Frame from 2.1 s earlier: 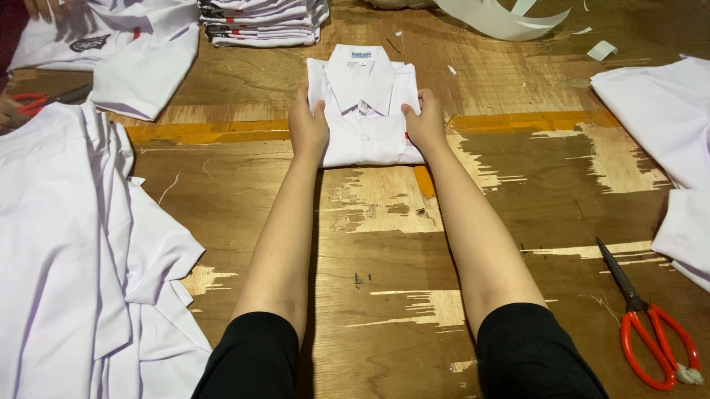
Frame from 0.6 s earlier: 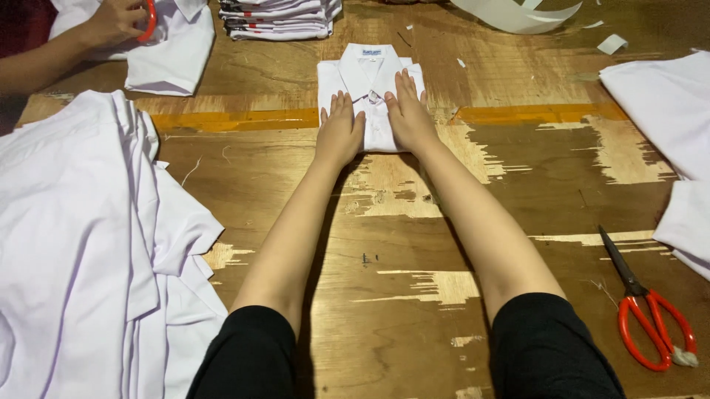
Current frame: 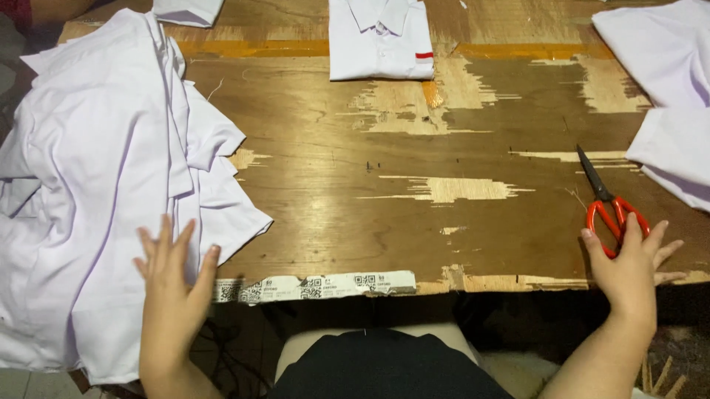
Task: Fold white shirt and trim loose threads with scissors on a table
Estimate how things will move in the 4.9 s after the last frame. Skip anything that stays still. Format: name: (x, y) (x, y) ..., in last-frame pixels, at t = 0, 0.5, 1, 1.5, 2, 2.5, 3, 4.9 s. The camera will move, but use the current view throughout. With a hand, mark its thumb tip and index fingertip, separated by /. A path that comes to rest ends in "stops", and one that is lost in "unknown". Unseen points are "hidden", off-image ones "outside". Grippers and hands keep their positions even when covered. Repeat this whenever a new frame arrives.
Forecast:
white shirt with crest pocket: (98, 177) (98, 177) (98, 177) (98, 177) (98, 177) (119, 191) (110, 197) (407, 150)
left hand: (215, 252)/(196, 221) (157, 234)/(150, 213) (151, 157)/(141, 127) (100, 168)/(81, 157) (70, 161)/(54, 145) outside/(16, 174) (72, 244)/(89, 254) (265, 12)/(241, 26)
right hand: (587, 232)/(628, 215) (598, 218)/(646, 197) (504, 212)/(519, 182) (205, 178)/(192, 163) (131, 89)/(159, 69) (128, 64)/(143, 58) (108, 99)/(118, 91) (375, 327)/(388, 260)

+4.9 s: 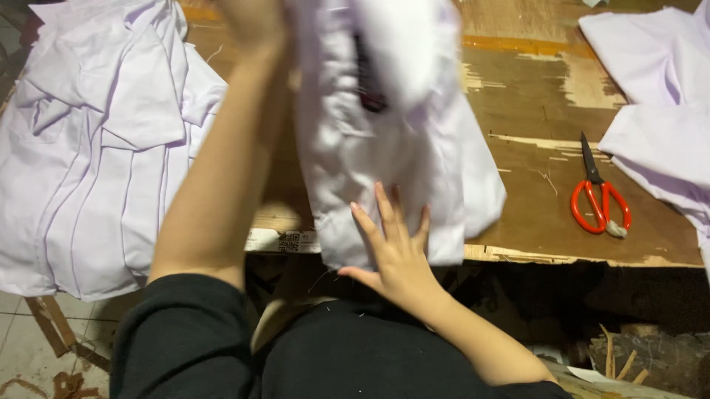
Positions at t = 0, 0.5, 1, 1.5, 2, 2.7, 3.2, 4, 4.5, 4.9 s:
white shirt with crest pocket: (388, 122) (313, 145) (364, 154) (358, 157) (365, 154) (366, 166) (365, 165) (367, 166) (368, 167) (370, 171)
left hand: outside (185, 110)/(178, 123) (261, 157)/(257, 167) (244, 149)/(249, 148) (268, 186)/(273, 186) (291, 181)/(294, 165) (308, 175)/(294, 142) (339, 156)/(325, 131) stops
right hand: (342, 275)/(357, 209) (404, 261)/(386, 222) (519, 206)/(513, 201) (443, 258)/(421, 238) (551, 211)/(527, 199) (524, 202)/(542, 194) (516, 207)/(532, 214) (371, 152)/(372, 142) (407, 135)/(403, 113) (384, 128)/(383, 125)

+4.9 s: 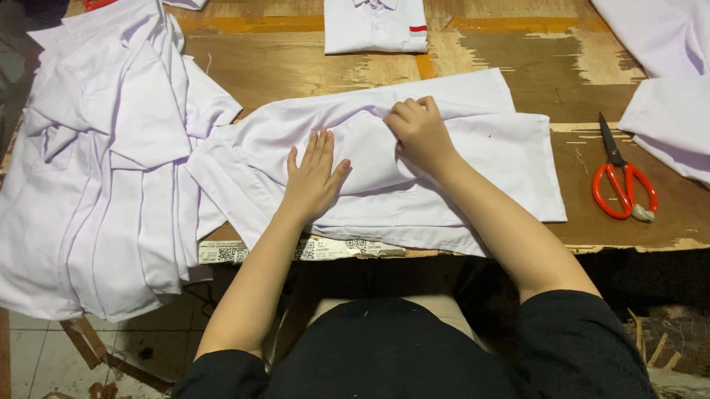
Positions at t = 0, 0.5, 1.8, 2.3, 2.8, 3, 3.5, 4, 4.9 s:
white shirt with crest pocket: (379, 172) (375, 172) (380, 165) stops
red-handled scissors: (617, 163) (617, 163) (617, 163) (617, 163) (617, 163) (617, 163) (617, 163) (614, 164) (575, 214)
left hand: (349, 160)/(331, 136) (350, 162)/(331, 136) (351, 201)/(344, 137) (302, 102)/(281, 119) (291, 79)/(272, 105) (273, 86)/(266, 81) (410, 202)/(419, 184) (406, 189)/(404, 191) (397, 177)/(395, 179)
right hand: (391, 128)/(390, 125) (417, 127)/(413, 131) (406, 135)/(410, 115) (403, 90)/(418, 57) (394, 47)/(392, 51) (392, 59)/(389, 23) (620, 183)/(635, 175) (611, 190)/(628, 194) (567, 244)/(574, 234)

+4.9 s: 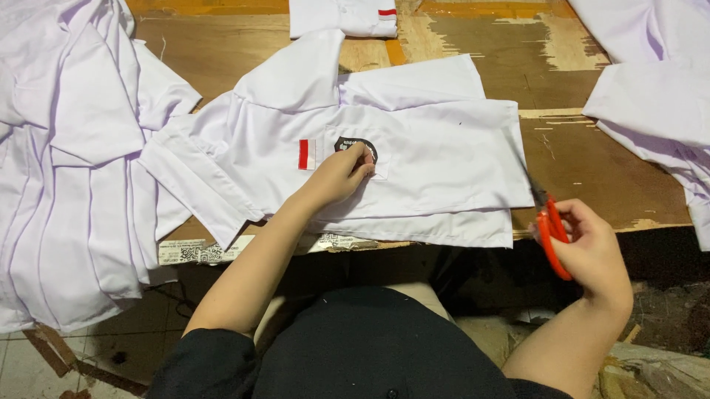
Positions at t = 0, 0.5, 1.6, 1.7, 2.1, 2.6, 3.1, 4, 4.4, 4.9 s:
red-handled scissors: (541, 202) (435, 215) (416, 192) (415, 192) (412, 194) (411, 192) (441, 196) (447, 183) (482, 168) (480, 161)
left hand: (369, 168)/(366, 171) (368, 163)/(369, 147) (369, 166)/(370, 149) (369, 166)/(370, 149) (370, 167)/(371, 150) (370, 168)/(372, 151) (290, 206)/(283, 188) (319, 208)/(328, 205) (390, 163)/(391, 162) (395, 155)/(390, 162)
right hand: (535, 230)/(542, 221) (440, 247)/(464, 230) (430, 223)/(447, 203) (431, 222)/(447, 203) (426, 224)/(446, 206) (421, 220)/(440, 202) (447, 225)/(467, 215) (443, 215)/(456, 210) (471, 213)/(485, 205) (471, 218)/(483, 204)

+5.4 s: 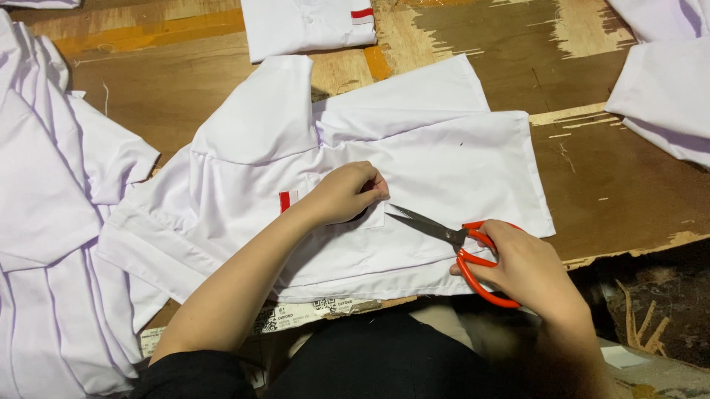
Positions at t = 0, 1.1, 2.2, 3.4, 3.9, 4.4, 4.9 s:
white shirt with crest pocket: (342, 191) (341, 189) (340, 189) (325, 216) (325, 216) (319, 222) (320, 220)
red-handled scissors: (458, 238) (435, 241) (434, 240) (358, 330) (330, 330) (331, 334) (315, 354)
left hand: (385, 196)/(378, 196) (383, 194)/(383, 194) (383, 192)/(383, 192) (212, 297)/(229, 289) (241, 296)/(245, 280) (229, 303)/(231, 300) (192, 352)/(218, 334)
right hand: (457, 270)/(480, 247) (432, 267)/(460, 258) (428, 268)/(458, 257) (364, 365)/(358, 356) (335, 353)/(328, 355) (334, 360)/(329, 361) (329, 381)/(318, 382)

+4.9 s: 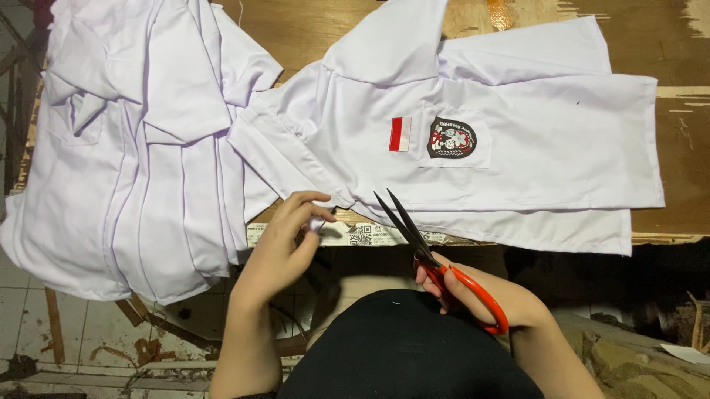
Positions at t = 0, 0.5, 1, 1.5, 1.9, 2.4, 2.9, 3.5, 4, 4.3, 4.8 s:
red-handled scissors: (426, 257) (451, 264) (450, 264) (448, 263) (446, 261) (436, 255) (440, 254) (419, 234) (407, 224) stops
left hand: (313, 234)/(335, 225) (378, 207)/(377, 212) (387, 209)/(383, 213) (388, 204)/(381, 208) (388, 203)/(380, 205) (385, 205)/(377, 209) (385, 205)/(376, 208) (338, 173)/(329, 174) stops
right hand: (448, 275)/(418, 288) (478, 259)/(446, 302) (472, 249)/(460, 308) (467, 248)/(459, 308) (464, 249)/(447, 303) (461, 254)/(445, 301) (462, 255)/(451, 302) (411, 275)/(443, 237) (406, 256)/(432, 224) (411, 254)/(436, 226) (416, 247)/(436, 225)

